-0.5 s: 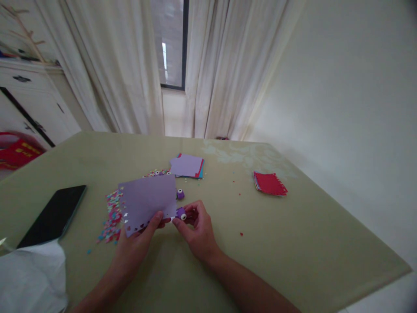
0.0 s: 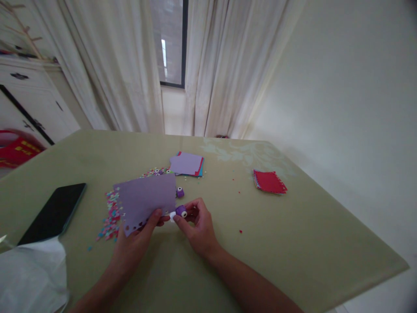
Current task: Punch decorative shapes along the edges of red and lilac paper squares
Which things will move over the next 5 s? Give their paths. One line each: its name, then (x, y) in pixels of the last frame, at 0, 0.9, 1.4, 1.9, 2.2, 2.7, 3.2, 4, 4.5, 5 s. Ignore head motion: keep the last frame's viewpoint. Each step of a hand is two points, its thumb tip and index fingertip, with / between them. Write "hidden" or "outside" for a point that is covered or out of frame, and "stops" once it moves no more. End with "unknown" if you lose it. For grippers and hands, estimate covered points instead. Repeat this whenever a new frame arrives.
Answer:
lilac paper square with punched edges: (147, 201) (151, 203) (149, 204) (150, 205) (154, 200) (155, 197) (152, 202) (146, 202) stops
purple craft punch: (181, 211) (179, 215) (180, 214) (180, 213) (177, 214) (178, 214) (179, 217) stops
left hand: (161, 211)/(161, 216) (165, 212)/(165, 216) (164, 214)/(165, 217) (165, 214)/(166, 218) (166, 212)/(167, 223) (164, 212)/(167, 220) (165, 212)/(167, 216) (165, 212)/(168, 214) (164, 213)/(167, 215) (164, 212)/(163, 213)
right hand: (174, 218)/(185, 212) (172, 222)/(183, 215) (173, 221)/(184, 211) (175, 219)/(181, 209) (173, 221)/(176, 210) (174, 221)/(179, 211) (173, 225)/(183, 214) (172, 224)/(187, 217) (171, 226)/(185, 219) (170, 227)/(184, 219)

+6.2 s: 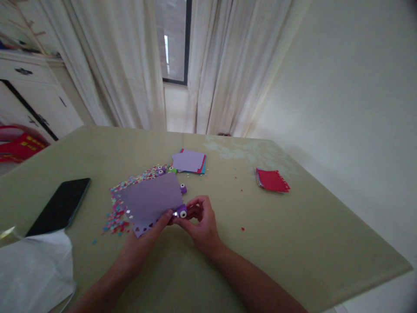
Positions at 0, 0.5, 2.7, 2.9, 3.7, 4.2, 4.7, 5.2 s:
lilac paper square with punched edges: (152, 201) (160, 201) hidden (120, 186) (122, 179) (131, 183) (131, 183) (136, 180)
purple craft punch: (182, 211) (183, 211) (204, 190) (204, 190) (216, 182) stops
right hand: (174, 221)/(190, 207) (177, 213)/(180, 212) (205, 194)/(206, 188) (205, 193)/(205, 189) (202, 191)/(198, 185) (205, 186)/(202, 180) (202, 187)/(199, 177) (184, 198)/(181, 190)

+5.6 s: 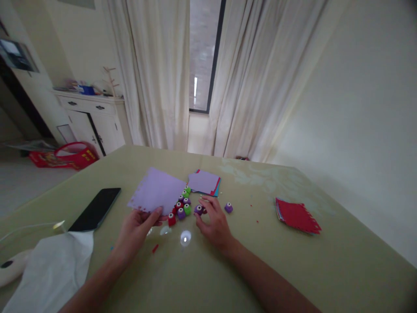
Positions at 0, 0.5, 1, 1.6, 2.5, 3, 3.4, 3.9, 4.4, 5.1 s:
lilac paper square with punched edges: (157, 192) (160, 212) (166, 212) (177, 215) (185, 212) (185, 212) (185, 211) (183, 210) (156, 195) (154, 193)
purple craft punch: (199, 210) (191, 228) (192, 223) (186, 229) (183, 231) (182, 232) (183, 231) (184, 232) (202, 219) (220, 207)
left hand: (167, 208)/(167, 213) (175, 224)/(179, 230) (177, 226)/(179, 235) (179, 229)/(178, 236) (182, 227)/(177, 246) (182, 226)/(178, 246) (182, 227)/(177, 247) (181, 225)/(175, 244) (167, 211)/(168, 224) (165, 207)/(164, 219)
right hand: (198, 215)/(196, 202) (184, 234)/(189, 221) (186, 233)/(187, 219) (183, 233)/(185, 233) (181, 232)/(181, 241) (181, 232)/(182, 242) (182, 229)/(183, 242) (177, 237)/(177, 239) (209, 207)/(211, 213) (191, 222)/(187, 204)

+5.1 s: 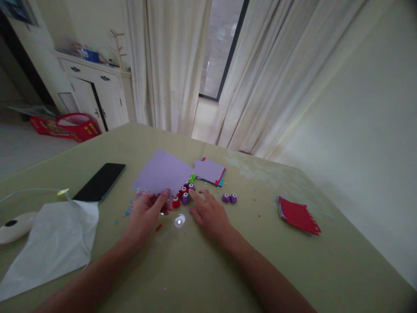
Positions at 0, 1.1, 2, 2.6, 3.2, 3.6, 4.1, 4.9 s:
lilac paper square with punched edges: (162, 174) (178, 185) (178, 188) (177, 189) (177, 189) (180, 187) (180, 187) (189, 194)
green craft punch: hidden (194, 206) (194, 207) (195, 209) (196, 206) (194, 209) (194, 209) (190, 214)
left hand: (173, 190)/(170, 201) (184, 203)/(182, 214) (182, 206)/(181, 220) (183, 206)/(180, 219) (184, 206)/(180, 221) (183, 206)/(179, 220) (184, 207)/(180, 219) (185, 208)/(178, 224)
right hand: (194, 207)/(192, 190) (188, 215)/(198, 207) (189, 214)/(197, 207) (189, 217)/(198, 209) (190, 216)/(200, 208) (189, 216)/(197, 208) (188, 218)/(202, 207) (188, 213)/(186, 219)

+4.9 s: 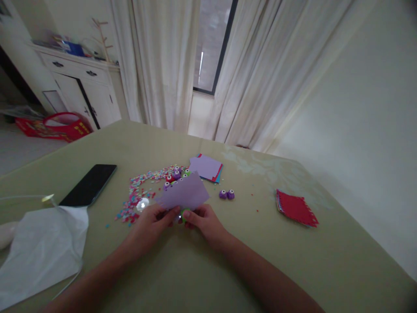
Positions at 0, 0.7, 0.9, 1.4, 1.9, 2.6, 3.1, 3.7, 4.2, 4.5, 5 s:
lilac paper square with punched edges: (184, 193) (183, 192) (182, 193) (166, 180) (162, 177) (168, 181) (172, 187) (172, 186) (175, 193) (175, 197) (173, 202)
green craft punch: (185, 216) (186, 215) (186, 215) (197, 201) (206, 198) (216, 196) stops
purple craft punch: hidden hidden hidden (181, 199) (181, 199) (188, 208) (193, 204) (191, 204) (189, 208) (188, 212) (189, 214)
left hand: (180, 209)/(173, 225) (183, 212)/(177, 224) (183, 213)/(179, 224) (172, 201)/(164, 219) (169, 197)/(166, 215) (173, 200)/(170, 212) (175, 204)/(174, 210) (176, 206)/(176, 215) (179, 212)/(180, 214) (181, 214)/(182, 211) (182, 218)/(185, 213)

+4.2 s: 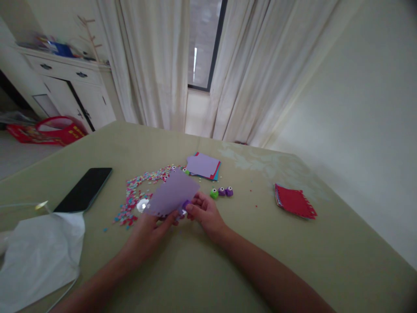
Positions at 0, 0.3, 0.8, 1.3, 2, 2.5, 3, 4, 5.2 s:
lilac paper square with punched edges: (173, 193) (173, 196) (172, 202) (160, 191) (146, 183) (153, 182) (152, 181) (155, 182) hidden
purple craft punch: (186, 207) (186, 211) (187, 213) (200, 199) (208, 193) stops
red craft punch: hidden hidden hidden hidden (175, 191) (181, 200) (174, 211) (183, 193) (180, 198)
left hand: (177, 212)/(179, 214) (180, 214)/(181, 211) (181, 217)/(184, 211) (174, 205)/(176, 213) (157, 194)/(157, 220) (162, 196)/(159, 217) (162, 196)/(161, 214) (164, 198)/(163, 210) unknown
right hand: (186, 206)/(190, 200) (185, 208)/(187, 213) (183, 209)/(186, 214) (195, 194)/(199, 198) (179, 197)/(175, 184) (178, 197)/(185, 196) (175, 203)/(178, 199) (177, 199)/(184, 189) (179, 196)/(183, 186)

